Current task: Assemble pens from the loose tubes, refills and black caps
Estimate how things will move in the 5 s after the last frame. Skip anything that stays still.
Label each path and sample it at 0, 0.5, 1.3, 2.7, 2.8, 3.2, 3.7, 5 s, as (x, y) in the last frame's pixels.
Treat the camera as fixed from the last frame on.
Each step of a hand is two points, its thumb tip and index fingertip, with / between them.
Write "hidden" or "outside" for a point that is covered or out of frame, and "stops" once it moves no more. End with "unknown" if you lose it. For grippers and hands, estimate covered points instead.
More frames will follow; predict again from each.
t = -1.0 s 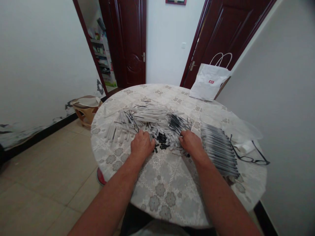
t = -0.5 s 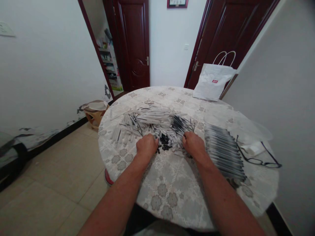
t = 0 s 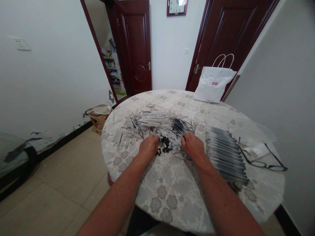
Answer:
left hand: (157, 143)/(160, 140) (155, 142)/(156, 142) (152, 140)/(150, 140) (145, 129)/(143, 130) (145, 129)/(143, 130) (152, 132)/(150, 132) (150, 132)/(150, 133) (142, 128)/(142, 130)
right hand: (183, 138)/(185, 140) (184, 137)/(185, 138) (183, 137)/(184, 138) (179, 138)/(179, 143) (179, 138)/(179, 143) (174, 140)/(173, 143) (161, 148)/(163, 149) (162, 152)/(163, 153)

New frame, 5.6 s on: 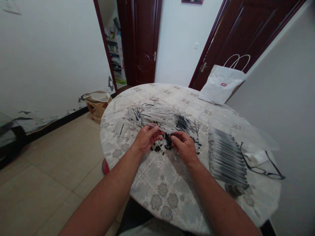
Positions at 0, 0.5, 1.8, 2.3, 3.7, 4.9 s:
translucent pen tube: (157, 130) (158, 129) (158, 130) (160, 132) (162, 132) (163, 132)
left hand: (159, 127)/(157, 127) (161, 129)/(159, 127) (162, 129)/(160, 129) (165, 131)/(162, 131) stops
right hand: (172, 137)/(172, 135) (172, 137)/(172, 133) (171, 137)/(172, 135) (173, 137)/(170, 139) (175, 139)/(173, 142) (174, 139)/(172, 143)

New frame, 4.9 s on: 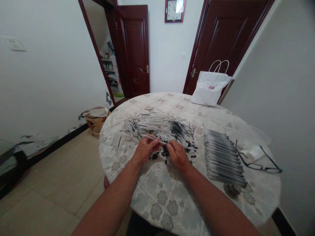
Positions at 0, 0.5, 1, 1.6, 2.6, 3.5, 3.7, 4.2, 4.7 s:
translucent pen tube: (157, 140) (157, 139) (159, 140) (180, 134) (172, 142) (174, 139) (170, 140) (168, 142) (166, 142)
left hand: (159, 140)/(157, 141) (156, 138)/(155, 138) (157, 138)/(157, 139) (161, 152)/(163, 149) (161, 149)/(162, 148) (157, 138)/(157, 136) (155, 135)/(154, 132) (155, 135)/(154, 135) (158, 137)/(157, 135)
right hand: (168, 145)/(167, 150) (170, 144)/(170, 153) (170, 142)/(169, 144) (185, 138)/(184, 137) (181, 147)/(179, 145) (185, 145)/(183, 143) (183, 148)/(180, 145) (180, 150)/(177, 147) (178, 150)/(174, 147)

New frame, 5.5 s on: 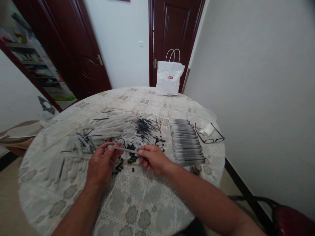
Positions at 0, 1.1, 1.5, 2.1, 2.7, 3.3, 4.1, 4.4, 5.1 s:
translucent pen tube: (126, 150) (182, 133) hidden hidden hidden (92, 147) (100, 144) (103, 145) (121, 148)
translucent pen tube: hidden hidden hidden hidden hidden (92, 147) (100, 144) (103, 145) (121, 148)
thin black pen refill: hidden hidden hidden hidden (144, 133) (132, 144) (132, 147) (132, 147) hidden
left hand: (114, 146)/(113, 144) (108, 149)/(110, 148) (109, 150)/(110, 148) (108, 152)/(110, 150) (115, 156)/(114, 153) (106, 145)/(107, 146) (105, 142)/(105, 143) (109, 142)/(109, 143) (122, 148)/(122, 149)
right hand: (138, 152)/(138, 155) (188, 136)/(184, 135) (151, 144)/(150, 142) (148, 140)/(150, 140) (146, 137)/(147, 135) (140, 150)/(138, 148) (140, 152)/(141, 154) (140, 151)/(140, 152) (138, 151)/(136, 148)

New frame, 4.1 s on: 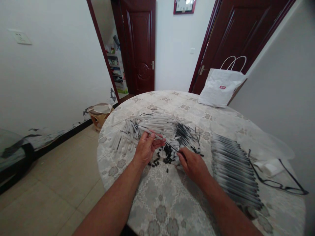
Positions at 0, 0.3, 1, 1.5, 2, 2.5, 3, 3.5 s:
translucent pen tube: (152, 134) (153, 136) (166, 144) (155, 138) (156, 138) (157, 139) (163, 142) (164, 143)
translucent pen tube: (152, 134) (153, 136) (166, 144) (155, 138) (156, 138) (157, 139) (163, 142) (164, 143)
left hand: (156, 134)/(154, 134) (159, 135)/(157, 136) (168, 145)/(166, 145) (158, 136)/(157, 137) (160, 138)/(157, 137) (162, 139)/(158, 138) (165, 142)/(163, 141) (168, 144)/(166, 142)
right hand: (179, 155)/(178, 156) (180, 153)/(179, 154) (182, 154)/(179, 149) (168, 171)/(167, 168) (171, 167)/(171, 169) (172, 167)/(172, 168) (181, 150)/(178, 149) (179, 149)/(178, 149)

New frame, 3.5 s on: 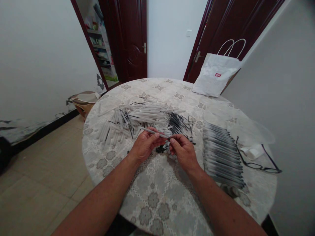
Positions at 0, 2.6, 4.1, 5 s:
translucent pen tube: (156, 133) (158, 136) (161, 139) (162, 140)
translucent pen tube: (156, 133) (158, 136) (161, 139) (162, 140)
left hand: (160, 134)/(157, 132) (164, 138)/(163, 138) (139, 138)/(138, 139) (140, 148)/(141, 143)

